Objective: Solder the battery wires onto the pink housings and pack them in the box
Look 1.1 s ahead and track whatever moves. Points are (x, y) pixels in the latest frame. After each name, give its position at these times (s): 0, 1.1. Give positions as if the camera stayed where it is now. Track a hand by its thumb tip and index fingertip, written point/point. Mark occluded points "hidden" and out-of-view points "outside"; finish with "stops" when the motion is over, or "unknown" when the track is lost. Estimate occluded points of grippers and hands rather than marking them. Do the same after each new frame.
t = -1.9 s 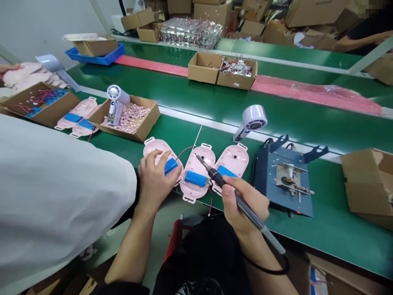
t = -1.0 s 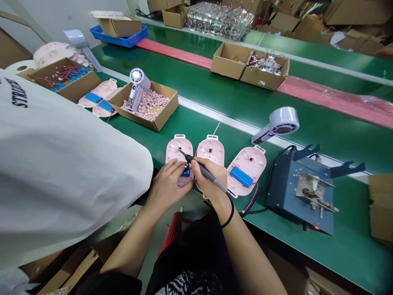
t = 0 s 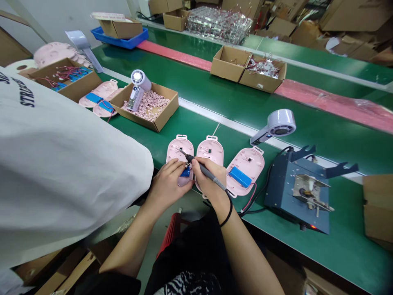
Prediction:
soldering iron: (204, 170) (348, 196)
left hand: (189, 178)/(189, 165) (192, 170)/(190, 161)
right hand: (195, 160)/(192, 160) (345, 190)/(343, 175)

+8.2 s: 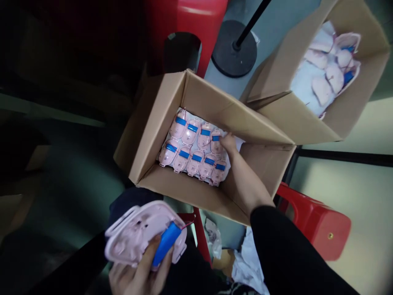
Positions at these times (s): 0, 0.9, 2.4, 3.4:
pink housing with blue battery: hidden (237, 155) (231, 151) (230, 152)
right hand: (216, 138)/(218, 139) (239, 145)/(239, 145) (200, 143)/(201, 137) (230, 152)/(232, 147)

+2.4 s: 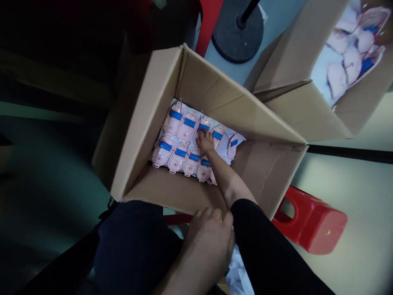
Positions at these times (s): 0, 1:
right hand: (198, 138)/(199, 130) (231, 146)/(233, 141)

